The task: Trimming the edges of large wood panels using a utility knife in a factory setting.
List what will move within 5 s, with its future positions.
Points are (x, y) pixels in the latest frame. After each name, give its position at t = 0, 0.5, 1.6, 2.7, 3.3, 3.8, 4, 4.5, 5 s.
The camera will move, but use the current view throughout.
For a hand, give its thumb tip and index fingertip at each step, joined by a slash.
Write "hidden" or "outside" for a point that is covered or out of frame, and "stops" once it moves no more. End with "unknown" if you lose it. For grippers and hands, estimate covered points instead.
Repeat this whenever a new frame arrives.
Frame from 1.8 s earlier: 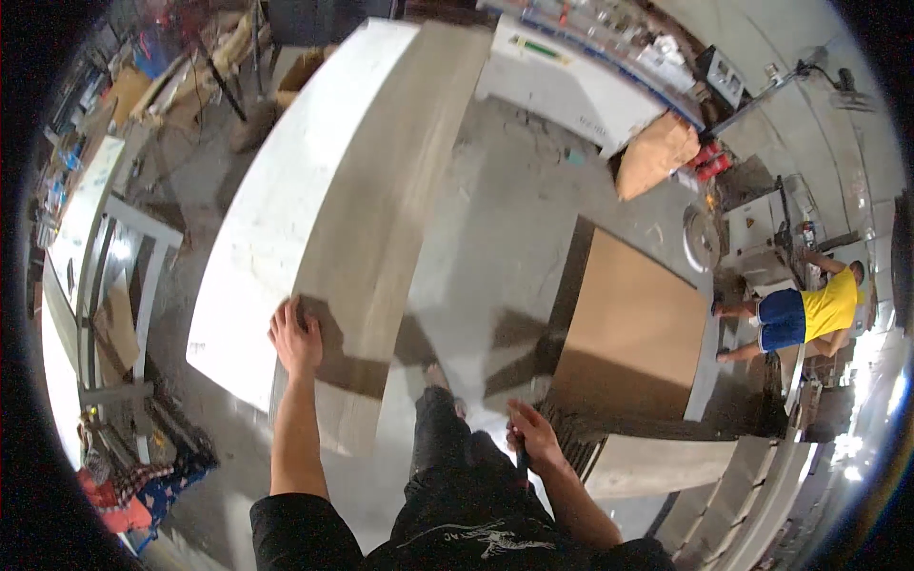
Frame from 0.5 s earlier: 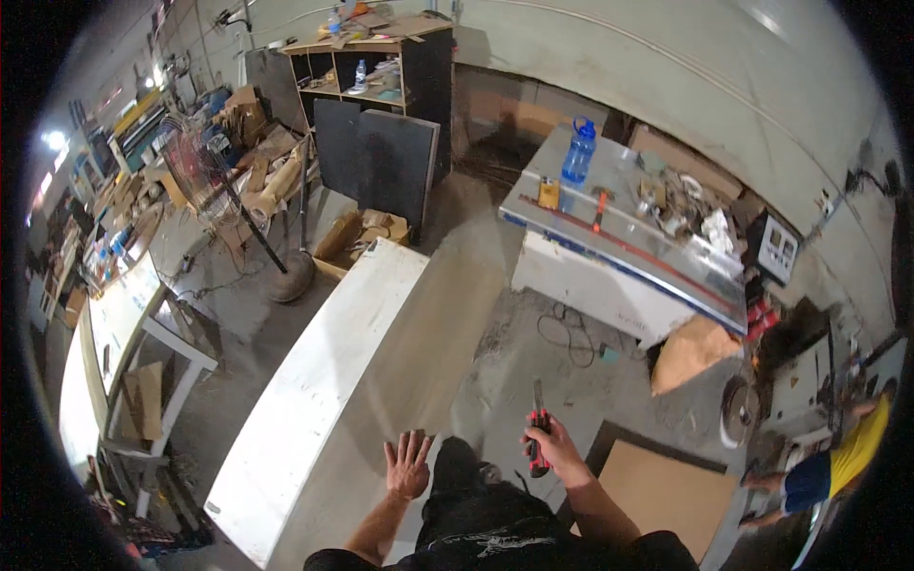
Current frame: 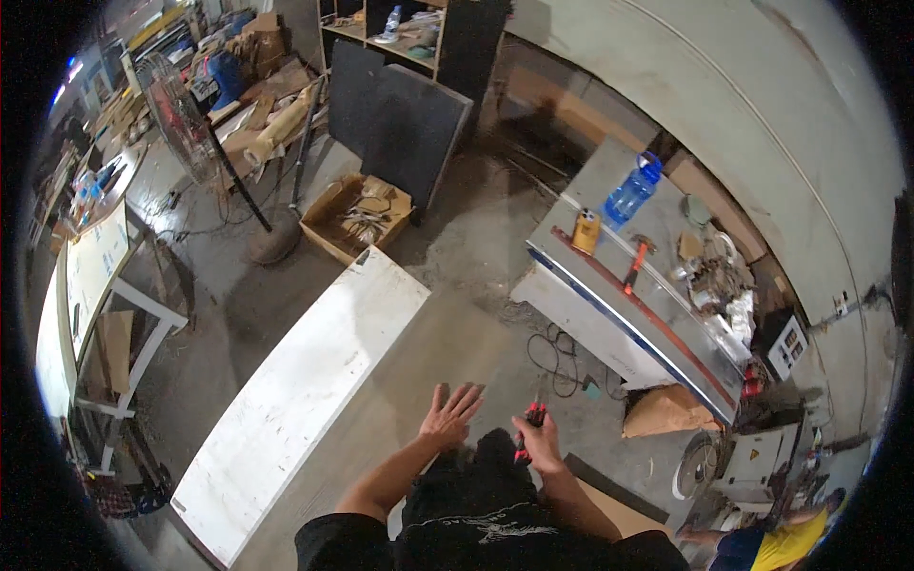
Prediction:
red and black utility knife: (531, 424) (494, 307) hidden (512, 379) (434, 489) outside outside outside outside
long grey-brown wood panel: (393, 421) (368, 452) (333, 508) (469, 516) hidden hidden hidden hidden hidden
left hand: (468, 427)/(481, 397) (478, 394)/(469, 365) (392, 489)/(363, 480) (506, 569)/outside unknown
right hand: (515, 416)/(525, 412) (484, 316)/(488, 305) (467, 320)/(463, 324) (495, 370)/(485, 378) (417, 501)/(419, 498) outside outside outside unknown

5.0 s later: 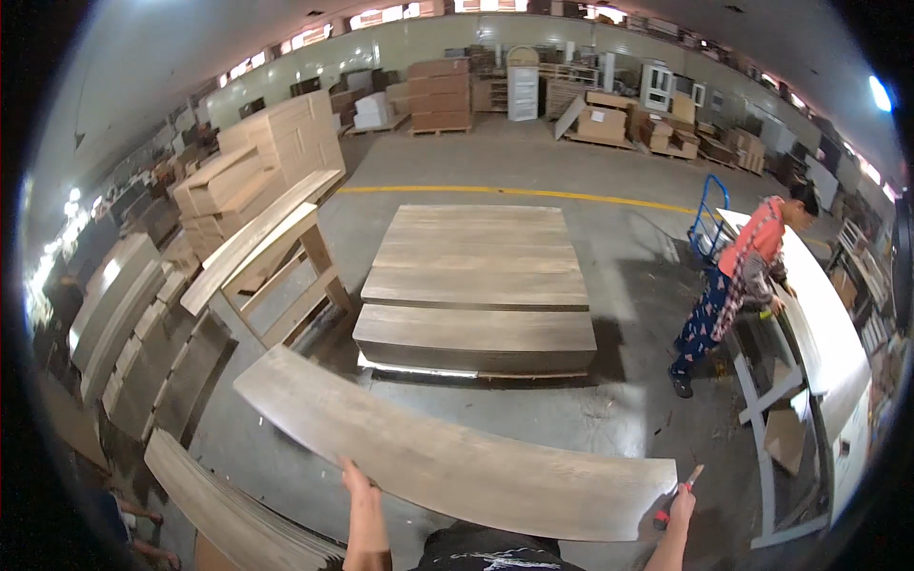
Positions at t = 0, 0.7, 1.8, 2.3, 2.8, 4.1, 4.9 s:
red and black utility knife: (676, 501) (672, 342) (616, 349) (581, 374) (567, 367) (392, 275) (394, 279)
long grey-brown wood panel: (450, 468) (486, 351) (465, 349) (465, 355) (453, 353) (381, 312) (382, 310)
left hand: (341, 451)/(355, 449) (417, 359)/(429, 365) (429, 344)/(436, 360) (449, 351)/(451, 365) (446, 358)/(443, 368) (370, 313)/(365, 316) (367, 320)/(362, 323)
right hand: (681, 485)/(675, 493) (669, 324)/(669, 338) (612, 338)/(610, 342) (581, 363)/(586, 371) (568, 357)/(568, 364) (394, 281)/(395, 273) (394, 284)/(396, 275)

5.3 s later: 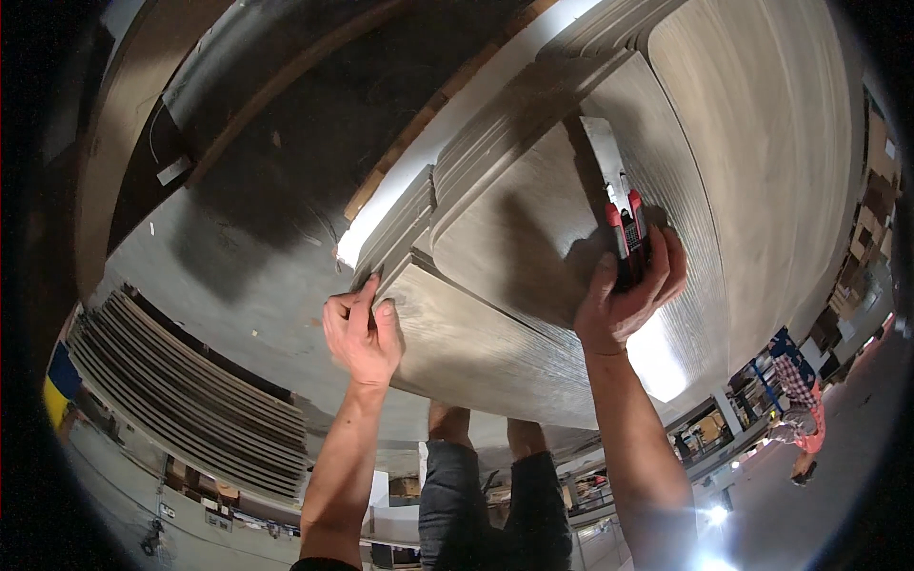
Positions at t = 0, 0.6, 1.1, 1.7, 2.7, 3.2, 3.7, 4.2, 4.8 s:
red and black utility knife: (624, 217) (621, 217) (639, 216) (625, 223) (620, 221) (620, 209) (620, 199) (607, 200) (594, 198)
long grey-brown wood panel: (478, 357) (476, 358) (488, 361) (483, 359) (478, 353) (495, 349) (498, 344) (516, 346) (543, 374)
left hand: (390, 297)/(372, 276) (386, 296)/(378, 277) (393, 294)/(384, 274) (386, 299)/(379, 280) (385, 297)/(378, 281) (367, 362)/(383, 343) (369, 348)/(385, 329) (396, 287)/(382, 268) (383, 327)/(341, 302)
right hand: (611, 253)/(659, 225) (604, 252)/(653, 223) (618, 250)/(664, 226) (615, 256)/(661, 230) (609, 256)/(652, 230) (609, 246)/(653, 220) (614, 242)/(652, 216) (605, 243)/(647, 216) (604, 241)/(641, 208)

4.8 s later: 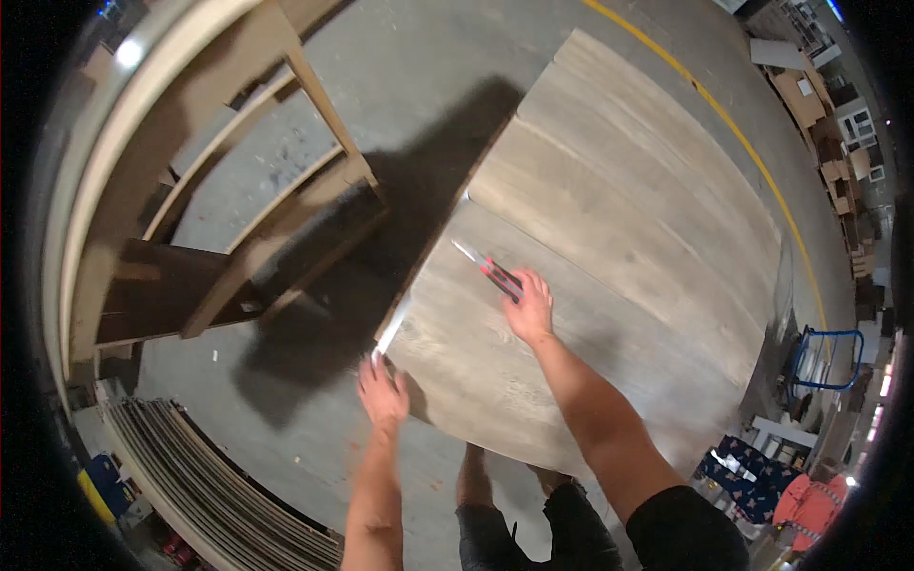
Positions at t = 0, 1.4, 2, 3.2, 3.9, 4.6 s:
red and black utility knife: (494, 274) (368, 521) (251, 563) (205, 534) (221, 521) (194, 498)
long grey-brown wood panel: (186, 521) (186, 521) (186, 521) (186, 521) (174, 512) (161, 523)
left hand: (399, 370)/(374, 352) outside outside outside outside outside
right hand: (511, 295)/(522, 270) (375, 527)/(377, 521) (259, 570)/(260, 562) (214, 545)/(215, 536) (220, 526)/(229, 523) (185, 493)/(193, 497)

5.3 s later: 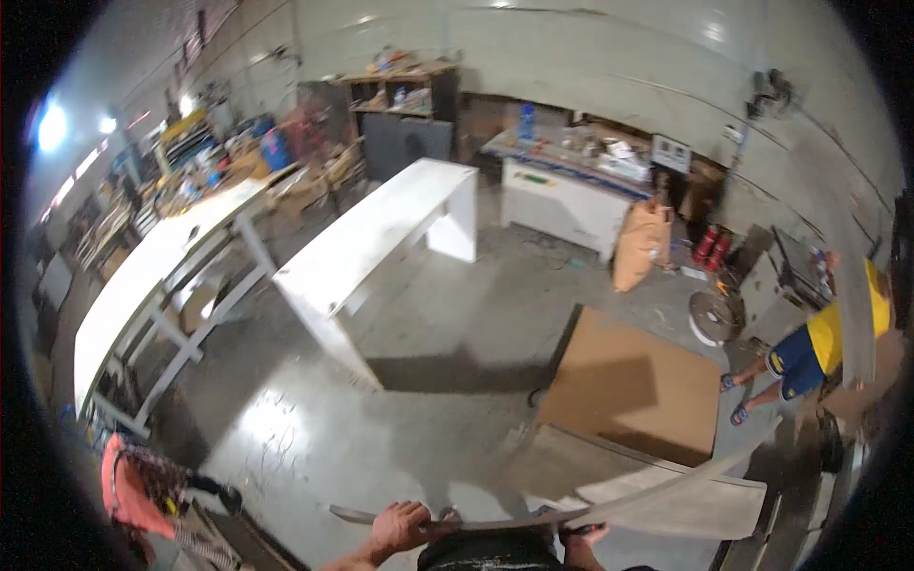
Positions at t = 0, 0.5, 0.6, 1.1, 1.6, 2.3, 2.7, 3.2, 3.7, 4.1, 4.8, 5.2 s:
red and black utility knife: (575, 502) (517, 458) (484, 442) (410, 356) (387, 307) (405, 336) (463, 457) (451, 440) (449, 445) (450, 441) (446, 435) (445, 430)
long grey-brown wood panel: (571, 517) (496, 430) (471, 405) (393, 316) (381, 279) (383, 226) (406, 208) (425, 193) (433, 186) (431, 184) (415, 200) (412, 201)
left hand: (446, 532)/(421, 524) (336, 510)/(321, 509) (321, 503)/(311, 503) (271, 409)/(275, 423) (283, 342)/(278, 350) (315, 291)/(312, 284) (355, 307)/(355, 296) (374, 319)/(376, 306) (383, 325)/(387, 310) (386, 328)/(391, 311) (377, 331)/(383, 312) (372, 330)/(378, 310)
right hand: (606, 513)/(594, 503) (513, 450)/(503, 447) (497, 431)/(479, 431) (409, 345)/(399, 352) (391, 292)/(386, 301) (398, 337)/(397, 345) (453, 446)/(446, 453) (443, 430)/(439, 438) (442, 436)/(436, 442) (441, 433)/(437, 440) (436, 428)/(434, 435) (435, 424)/(433, 431)

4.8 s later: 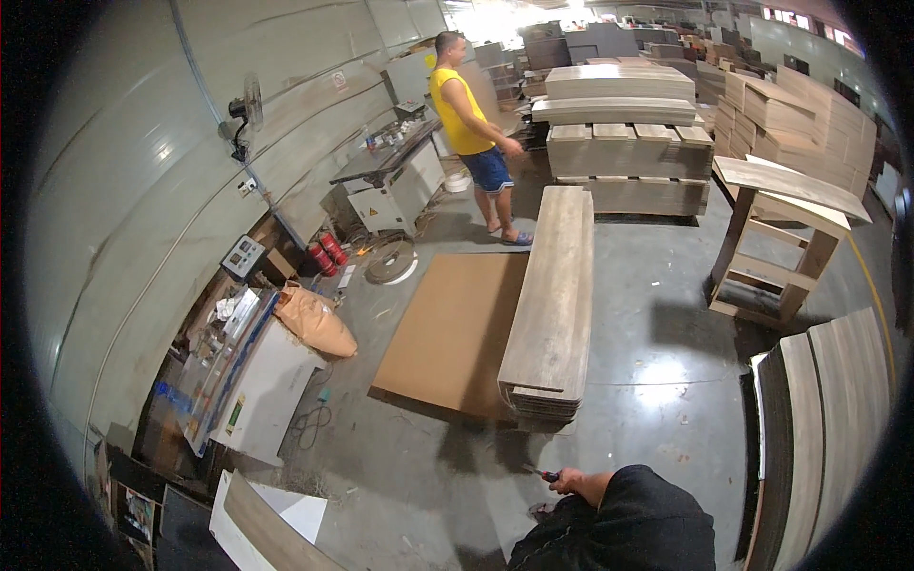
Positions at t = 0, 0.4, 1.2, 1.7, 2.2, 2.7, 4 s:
red and black utility knife: (551, 477) (546, 480) (533, 492) (458, 537) outside (359, 565) outside
long grey-brown wood panel: (274, 537) (276, 541) outside outside outside (302, 568) outside
left hand: outside/(433, 570) outside outside outside outside outside outside
right hand: (548, 488)/(555, 488) (544, 490)/(551, 491) (537, 503)/(547, 497) (450, 546)/(459, 546) outside (352, 570)/(359, 570) outside

